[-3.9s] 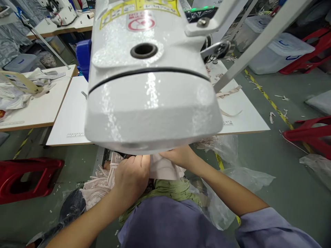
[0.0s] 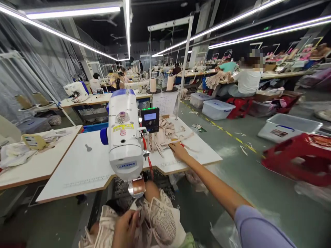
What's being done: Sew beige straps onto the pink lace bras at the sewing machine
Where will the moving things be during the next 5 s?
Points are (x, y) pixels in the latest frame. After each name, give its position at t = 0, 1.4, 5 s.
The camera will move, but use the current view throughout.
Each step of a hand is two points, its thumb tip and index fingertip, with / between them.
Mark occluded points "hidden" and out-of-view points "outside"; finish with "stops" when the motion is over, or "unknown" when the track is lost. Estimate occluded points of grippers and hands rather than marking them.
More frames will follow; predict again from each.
pink lace bra: (163, 222) (147, 219) (175, 229)
red and yellow scissors: (178, 145) (164, 231) (184, 156)
left hand: (139, 212)/(137, 227) (136, 210)/(138, 219) (164, 200)/(163, 208)
right hand: (172, 148)/(168, 148) (162, 229)/(155, 220) (153, 194)/(154, 193)

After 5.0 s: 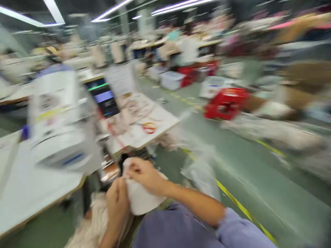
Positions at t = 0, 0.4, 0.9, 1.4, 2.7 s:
pink lace bra: (142, 193) (124, 186) (118, 180) (116, 180) (118, 178)
left hand: (130, 175)/(132, 182) (109, 188)/(112, 181) (103, 182)/(105, 177) (104, 182)/(106, 179) (104, 182)/(106, 180)
right hand: (117, 177)/(119, 175) (110, 166)/(113, 165) (105, 161)/(106, 161) (104, 160)/(108, 160) (105, 160)/(105, 160)

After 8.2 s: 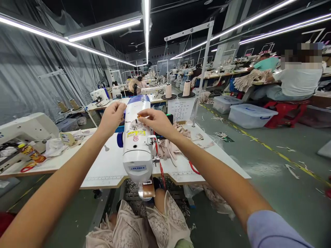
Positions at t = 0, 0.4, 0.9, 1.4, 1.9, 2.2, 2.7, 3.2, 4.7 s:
purple bobbin with thread: hidden hidden hidden (109, 134) (120, 120) hidden hidden hidden (126, 204)
left hand: (127, 107)/(126, 112) (128, 120)/(127, 121) (128, 121)/(125, 128) (115, 128)/(112, 133) (121, 113)/(119, 125) (124, 116)/(120, 128) (124, 110)/(120, 121) (127, 123)/(123, 129) (133, 198)/(134, 203)
right hand: (139, 120)/(137, 117) (135, 120)/(134, 124) (141, 120)/(139, 120) (137, 120)/(139, 122) (134, 122)/(137, 124) (133, 123)/(137, 125) (132, 122)/(136, 124) (133, 124)/(137, 125) (145, 109)/(145, 106)

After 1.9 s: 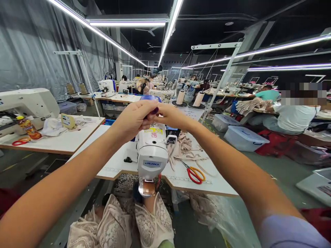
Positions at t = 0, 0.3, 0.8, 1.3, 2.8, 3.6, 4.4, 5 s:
purple bobbin with thread: (155, 110) hidden hidden hidden (130, 195) (139, 205) (146, 214) (150, 213)
left hand: (157, 104)/(153, 115) (156, 108)/(152, 119) (154, 102)/(150, 113) (150, 116)/(146, 121) (137, 191)/(137, 196) (145, 204)/(141, 204) (145, 212)/(148, 201) (150, 216)/(148, 208)
right hand: (154, 117)/(155, 120) (154, 118)/(156, 121) (151, 117)/(155, 119) (153, 119)/(156, 121) (167, 107)/(166, 104) (189, 171)/(192, 177) (151, 221)/(149, 216) (152, 214)/(151, 211)

